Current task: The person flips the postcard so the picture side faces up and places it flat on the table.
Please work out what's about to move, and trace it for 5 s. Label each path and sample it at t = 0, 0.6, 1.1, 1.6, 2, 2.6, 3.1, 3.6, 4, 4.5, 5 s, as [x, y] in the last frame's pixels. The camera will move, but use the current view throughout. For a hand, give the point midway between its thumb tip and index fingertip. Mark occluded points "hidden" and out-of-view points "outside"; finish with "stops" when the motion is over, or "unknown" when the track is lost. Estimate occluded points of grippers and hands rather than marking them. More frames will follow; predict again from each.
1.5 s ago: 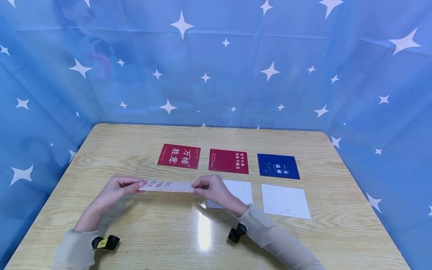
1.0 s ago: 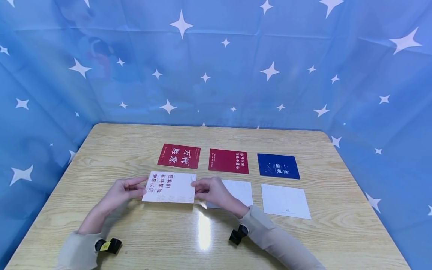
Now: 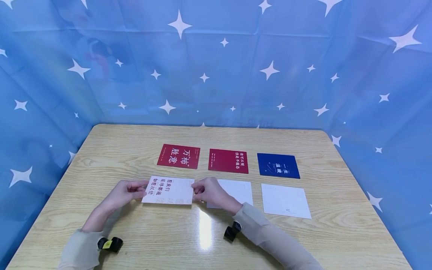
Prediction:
left hand: [152, 189] [153, 190] [155, 185] [174, 175] [195, 176] [215, 183] stops
right hand: [196, 193] [201, 198] [198, 196] [214, 182] [228, 180] [243, 184] [252, 188] [252, 189] [252, 189] [258, 194] [260, 188]

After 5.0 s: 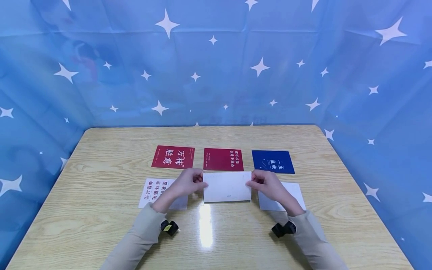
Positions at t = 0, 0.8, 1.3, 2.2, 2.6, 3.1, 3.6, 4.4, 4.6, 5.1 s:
left hand: [210, 185] [210, 183] [210, 185] [210, 188] [210, 190] [211, 191] [210, 191] [229, 189] [241, 188] [265, 187]
right hand: [254, 185] [256, 182] [255, 185] [253, 190] [252, 192] [250, 194] [252, 193] [273, 188] [281, 189] [300, 193]

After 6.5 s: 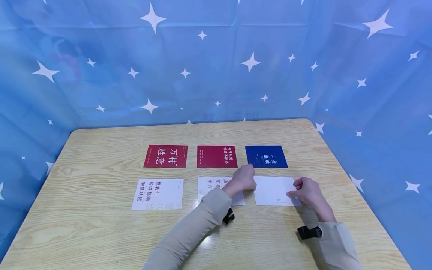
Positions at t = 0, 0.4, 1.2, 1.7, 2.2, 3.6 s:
white postcard with bold red and gray text: [276, 191] [277, 191] [279, 188] [281, 181] [285, 178] [279, 186]
left hand: [258, 183] [257, 184] [262, 184] [263, 179] [265, 175] [262, 191]
right hand: [298, 191] [299, 191] [305, 187] [310, 182] [311, 183] [307, 191]

